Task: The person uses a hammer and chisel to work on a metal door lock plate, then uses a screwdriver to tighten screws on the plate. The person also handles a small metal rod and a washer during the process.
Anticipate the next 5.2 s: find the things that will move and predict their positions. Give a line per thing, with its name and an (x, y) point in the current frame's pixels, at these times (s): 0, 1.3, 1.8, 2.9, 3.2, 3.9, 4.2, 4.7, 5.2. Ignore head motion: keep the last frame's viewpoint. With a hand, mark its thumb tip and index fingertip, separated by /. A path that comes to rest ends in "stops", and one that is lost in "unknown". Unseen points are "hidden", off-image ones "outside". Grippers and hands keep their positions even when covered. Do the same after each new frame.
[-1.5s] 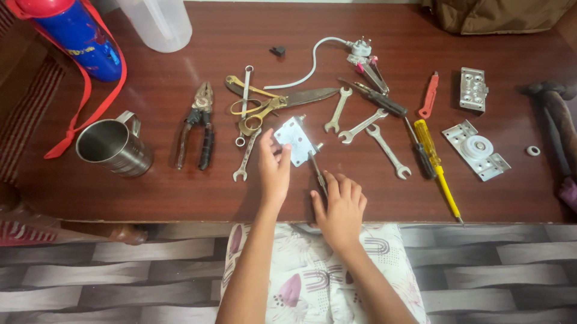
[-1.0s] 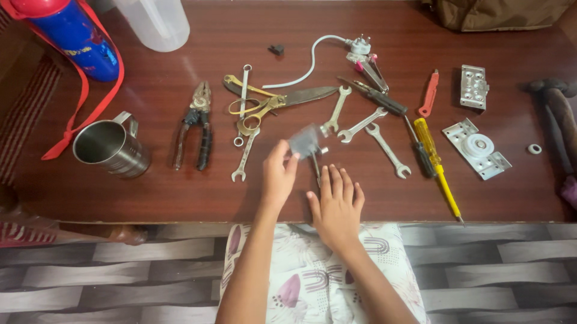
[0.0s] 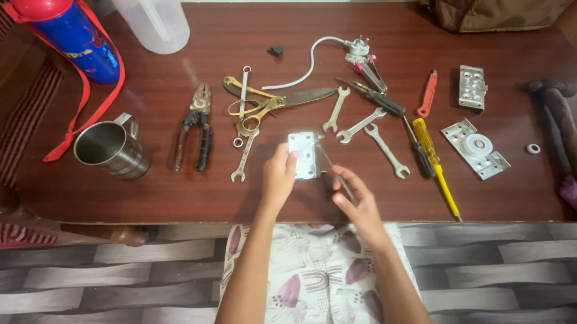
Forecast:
silver lock plate with two pins: (303, 155) (315, 168) (320, 181) (310, 178) (310, 173) stops
thin metal rod: (338, 176) (341, 191) (362, 176) (339, 177) (339, 178) (334, 178) (337, 181) stops
left hand: (296, 152)/(292, 150) (306, 157)/(307, 155) (322, 171)/(321, 162) (309, 197)/(299, 176) (305, 193)/(296, 181) (299, 189)/(294, 179) stops
right hand: (335, 194)/(334, 175) (325, 187)/(314, 185) (340, 189)/(336, 183) (316, 186)/(319, 185) (319, 181)/(320, 180) (312, 180)/(314, 179) (316, 177)/(315, 175) stops

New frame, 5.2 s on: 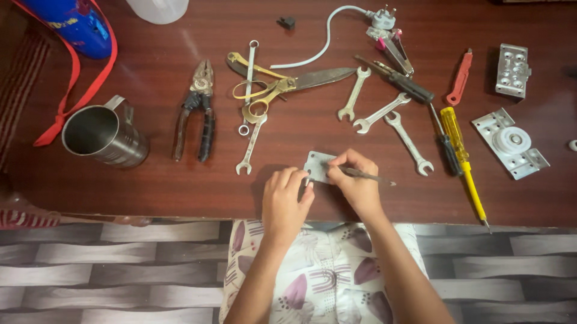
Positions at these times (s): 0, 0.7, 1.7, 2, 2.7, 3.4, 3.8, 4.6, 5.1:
silver lock plate with two pins: (320, 167) (321, 169) (321, 168) (325, 176) (321, 201) (320, 197) (319, 197) (322, 192) (321, 190)
thin metal rod: (359, 174) (362, 173) (362, 171) (378, 160) (395, 172) (348, 145) (361, 154) (364, 162) (363, 165)
left hand: (312, 185)/(306, 173) (309, 185)/(304, 175) (309, 185)/(305, 174) (300, 181)/(300, 167) (298, 186)/(304, 170) (305, 180)/(301, 169) stops
right hand: (332, 169)/(332, 167) (339, 165)/(339, 164) (335, 170)/(335, 171) (367, 155)/(355, 156) (387, 171)/(366, 167) (339, 124)/(345, 157) (362, 131)/(358, 162) (379, 138)/(371, 169) (367, 143)/(365, 173)

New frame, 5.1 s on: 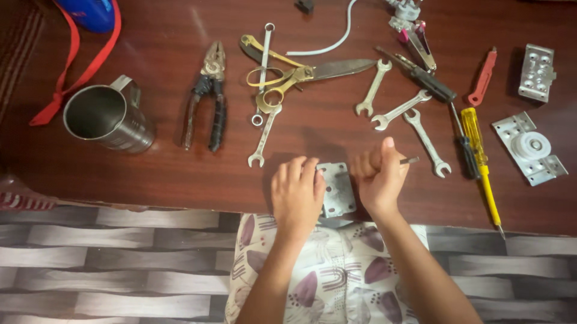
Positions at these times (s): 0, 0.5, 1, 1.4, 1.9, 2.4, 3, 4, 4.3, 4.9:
silver lock plate with two pins: (336, 189) (335, 190) (333, 191) (333, 185) (336, 178) (336, 188) (319, 171) (326, 177) stops
thin metal rod: (383, 166) (376, 186) (392, 207) (399, 206) (400, 203) (378, 205) (387, 188) (373, 186) (378, 195) (379, 195)
left hand: (321, 175)/(315, 161) (322, 174)/(316, 161) (319, 174)/(314, 161) (335, 181)/(311, 151) (335, 166)/(319, 154) (321, 171)/(318, 158) (301, 162)/(293, 153) (314, 160)/(306, 154) stops
right hand: (390, 143)/(384, 174) (383, 164)/(382, 193) (412, 183)/(405, 212) (430, 183)/(416, 212) (428, 181)/(416, 204) (390, 193)/(365, 183) (394, 188)/(396, 158) (357, 180)/(354, 177) (354, 189)/(350, 187) (355, 186)/(351, 187)

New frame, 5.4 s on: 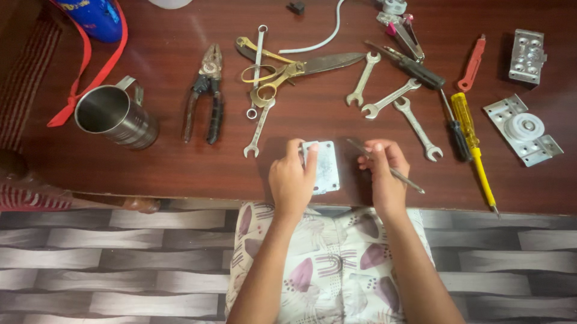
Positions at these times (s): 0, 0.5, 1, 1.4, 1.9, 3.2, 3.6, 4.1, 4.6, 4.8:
thin metal rod: (386, 167) (381, 161) (349, 145) stops
yellow-handled screwdriver: (473, 148) (473, 148) (473, 148) (475, 149) (476, 182) (356, 240) (365, 239) (349, 244) (371, 234) (422, 213)
yellow screwdriver shaft sleeve: (484, 177) (484, 177) (484, 177) (481, 176) (435, 191) (343, 198) (347, 201) (339, 200) (357, 208) (385, 198)
left hand: (317, 148)/(304, 147) (310, 149)/(297, 143) (309, 152)/(299, 144) (309, 152)/(300, 146) (308, 154)/(301, 148) (307, 159)/(307, 148) (306, 159)/(307, 149) (306, 159)/(305, 147) (307, 159)/(306, 146) (310, 159)/(308, 147)
right hand: (377, 146)/(367, 147) (365, 154)/(364, 143) (383, 157)/(372, 129) (478, 188)/(491, 188) (436, 193)/(437, 194) (338, 192)/(345, 193) (339, 196)/(345, 195) (336, 199)/(334, 186) (342, 181)/(336, 184) (382, 164)/(365, 189)

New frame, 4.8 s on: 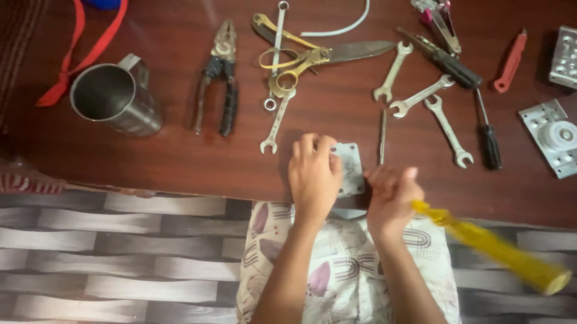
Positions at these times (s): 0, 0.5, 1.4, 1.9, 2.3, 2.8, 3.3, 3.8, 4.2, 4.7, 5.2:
yellow-handled screwdriver: (460, 227) (468, 146) (460, 136) (478, 93) (473, 118) (464, 162) (310, 142) (467, 124) (473, 148) (456, 199) (413, 246)
yellow screwdriver shaft sleeve: (418, 207) (433, 151) (421, 150) hidden hidden hidden (420, 133) (438, 134) stops
left hand: (333, 157)/(332, 143) (333, 157)/(332, 144) (333, 157)/(331, 144) (576, 81)/(517, 77) (556, 63)/(488, 100) unknown
right hand: (418, 170)/(393, 194) (422, 127)/(405, 159) (407, 127)/(394, 158) (347, 141)/(351, 144) (349, 148)/(352, 146) (358, 148)/(360, 163) (418, 150)/(441, 136) (417, 118)/(407, 154) (431, 123)/(411, 156) (415, 159)/(396, 185) (390, 192)/(378, 209)

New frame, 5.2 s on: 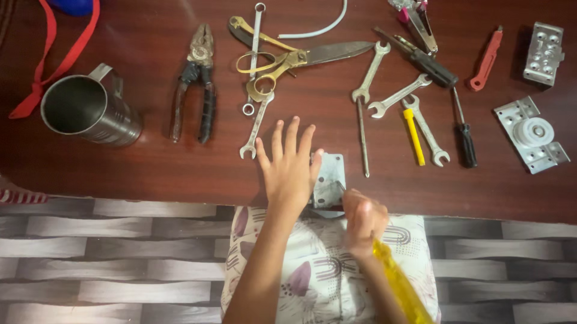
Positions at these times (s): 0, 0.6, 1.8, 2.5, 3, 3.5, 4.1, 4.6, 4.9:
yellow-handled screwdriver: (383, 257) (359, 252) (420, 184) (428, 156) (440, 193) (428, 258) (391, 284) (367, 193) (369, 191)
left hand: (321, 151)/(310, 127) (319, 158)/(322, 144) (308, 163)/(323, 141) (305, 157)/(324, 139) (308, 156)/(324, 138) (252, 218)/(250, 207) (269, 171)/(263, 163) (322, 197)/(294, 156) (328, 175)/(313, 155)
right hand: (364, 200)/(355, 216) (343, 189)/(341, 208) (361, 142)/(360, 170) (369, 132)/(364, 160) (382, 160)/(376, 187) (385, 222)/(356, 215) (375, 277)/(380, 254) (375, 230)/(368, 192) (382, 233)/(374, 194)

